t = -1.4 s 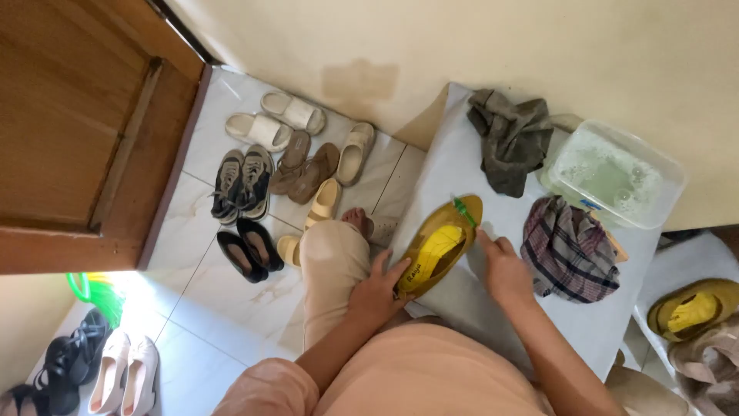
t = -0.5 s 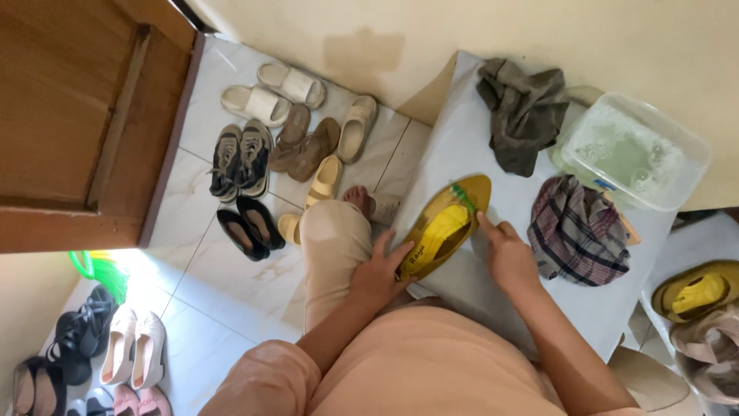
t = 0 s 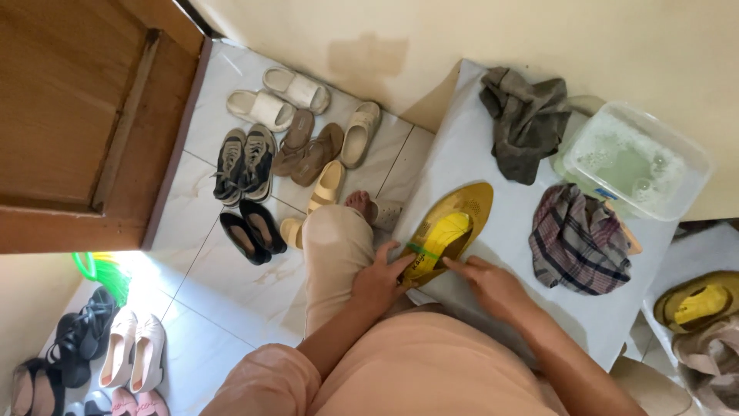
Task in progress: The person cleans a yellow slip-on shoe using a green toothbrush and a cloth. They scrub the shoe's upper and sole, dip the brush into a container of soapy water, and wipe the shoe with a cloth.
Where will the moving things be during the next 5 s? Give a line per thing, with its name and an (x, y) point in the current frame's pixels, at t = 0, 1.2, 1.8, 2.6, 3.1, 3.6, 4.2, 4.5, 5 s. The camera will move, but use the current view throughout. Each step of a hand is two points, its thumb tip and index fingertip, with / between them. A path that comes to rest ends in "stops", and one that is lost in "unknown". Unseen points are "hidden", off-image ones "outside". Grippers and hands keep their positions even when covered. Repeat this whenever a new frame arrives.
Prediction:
green toothbrush: (434, 257) (468, 220) (426, 267) (439, 244) (452, 244) (501, 214) (510, 218) (496, 217) (481, 225)
left hand: (411, 280)/(413, 256) (404, 277)/(413, 268) (405, 273)/(410, 269) (403, 275)/(406, 270) stops
right hand: (475, 275)/(442, 261) (497, 257)/(475, 225) (462, 291)/(432, 271) (465, 277)/(444, 249) (478, 271)/(454, 249) (519, 245)/(506, 221) (528, 255)/(516, 227) (515, 254)/(500, 230) (499, 258)/(483, 233)

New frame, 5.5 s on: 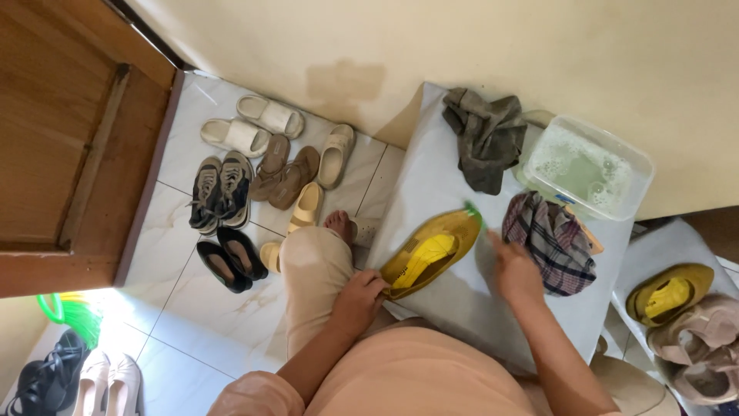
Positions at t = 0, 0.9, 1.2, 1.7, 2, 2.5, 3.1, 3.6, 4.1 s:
green toothbrush: (484, 226) (475, 246) (481, 256) (468, 254) (459, 257) (501, 252) (476, 250) (473, 248) (481, 247)
left hand: (384, 293)/(386, 286) (385, 292)/(388, 281) (384, 295)/(388, 282) (386, 293)/(391, 280) (390, 293)/(394, 279) (429, 275)/(421, 264) (411, 212)/(439, 224) (400, 213)/(434, 226) (397, 216)/(433, 226)
right hand: (501, 260)/(488, 235) (497, 279)/(480, 255) (499, 289)/(482, 258) (490, 287)/(474, 261) (479, 286)/(467, 263) (517, 290)/(510, 262) (491, 279)/(481, 256) (485, 282)/(476, 258) (497, 285)/(486, 258)

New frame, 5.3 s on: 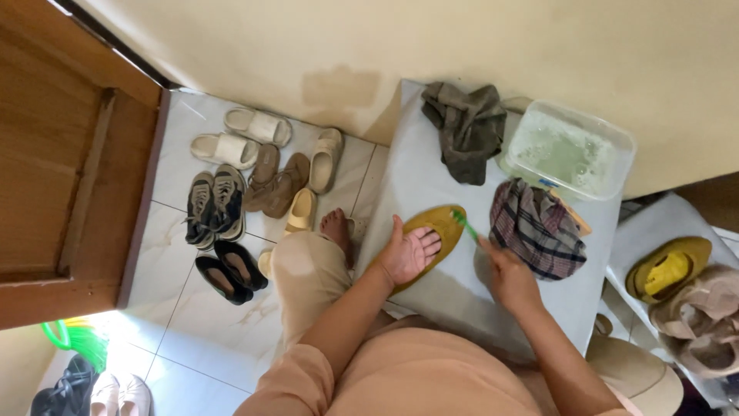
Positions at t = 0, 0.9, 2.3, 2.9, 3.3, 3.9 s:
green toothbrush: (472, 233) (464, 223) (579, 244) (694, 268) (691, 288) (485, 236)
left hand: (388, 212)/(430, 224) (388, 211)/(434, 220) (396, 210)/(438, 226) (408, 209)/(440, 230) (407, 209)/(441, 228) (395, 206)/(432, 225)
right hand: (493, 264)/(481, 241) (485, 249)/(469, 228) (568, 278)/(587, 250) (646, 298)/(719, 279) (665, 302)/(720, 263) (505, 267)/(493, 238)

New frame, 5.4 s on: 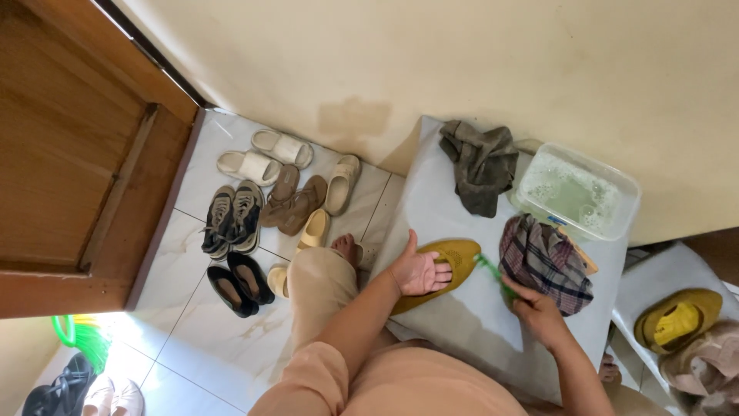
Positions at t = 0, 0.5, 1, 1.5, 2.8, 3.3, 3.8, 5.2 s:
yellow slip-on shoe: (430, 274) (428, 277) (429, 277) (430, 276) (435, 275) (444, 254) (451, 263) (455, 270)
green toothbrush: (499, 277) (497, 274) (496, 278) (492, 267) (472, 311) (526, 275) (700, 253) (584, 241)
left hand: (407, 228)/(444, 255) (406, 229)/(440, 256) (408, 228)/(443, 258) (407, 229)/(445, 256) (412, 230)/(448, 258) (432, 240)/(437, 243) (449, 260)/(459, 248) (454, 244)/(457, 249)
right hand: (517, 306)/(505, 281) (517, 303)/(506, 286) (512, 305)/(502, 286) (505, 291)/(496, 272) (496, 338)/(476, 309) (542, 315)/(532, 279) (682, 298)/(684, 239) (648, 298)/(632, 285)

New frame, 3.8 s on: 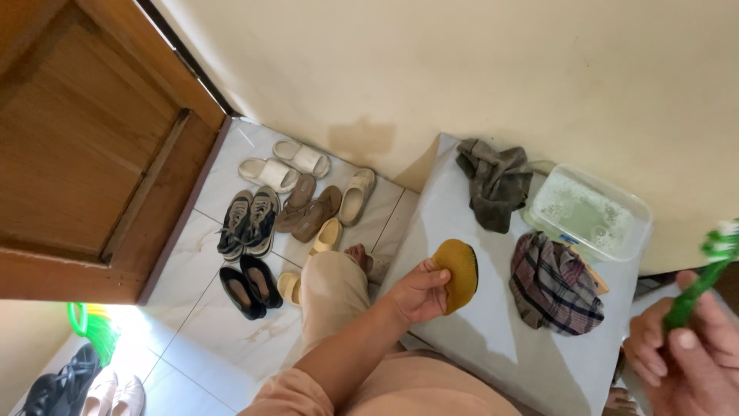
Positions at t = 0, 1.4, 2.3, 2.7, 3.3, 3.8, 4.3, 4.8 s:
yellow slip-on shoe: (448, 281) (452, 288) (457, 293) (465, 283) (457, 291) (450, 292) (447, 293) (444, 290)
green toothbrush: (696, 289) (582, 268) (617, 289) (638, 301) (510, 302) (502, 312) (502, 310) (511, 288)
left hand: (446, 278)/(456, 266) (452, 262)/(455, 267) (468, 250)/(458, 276) (444, 242)/(476, 265) (418, 230)/(472, 270) (404, 230)/(463, 267) stops
right hand: (677, 333)/(681, 274) (644, 330)/(628, 316) unknown

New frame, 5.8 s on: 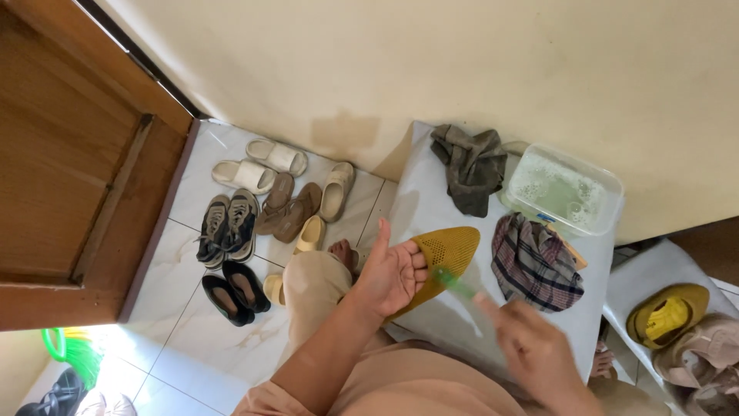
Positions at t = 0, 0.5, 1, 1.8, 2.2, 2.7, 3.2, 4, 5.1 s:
yellow slip-on shoe: (425, 268) (432, 275) (431, 273) (420, 260) (417, 266) (412, 265) (407, 276) stops
green toothbrush: (464, 290) (476, 294) (479, 281) (464, 273) (492, 254) (468, 265) (455, 278) (496, 245) (498, 257)
left hand: (379, 219)/(447, 245) (380, 218)/(445, 251) (382, 219)/(448, 249) (381, 227)/(435, 255) (382, 239)/(420, 271) (403, 270)/(449, 267) (459, 310)/(460, 286) (461, 302)/(464, 275) (454, 306)/(450, 283)
right hand: (502, 335)/(479, 299) (505, 338)/(489, 307) (512, 326)/(494, 296) (494, 324)/(476, 288) (512, 299)/(501, 266) (497, 318)/(479, 278) (497, 332)/(470, 291) (526, 299)/(510, 259) (534, 311)/(514, 273)

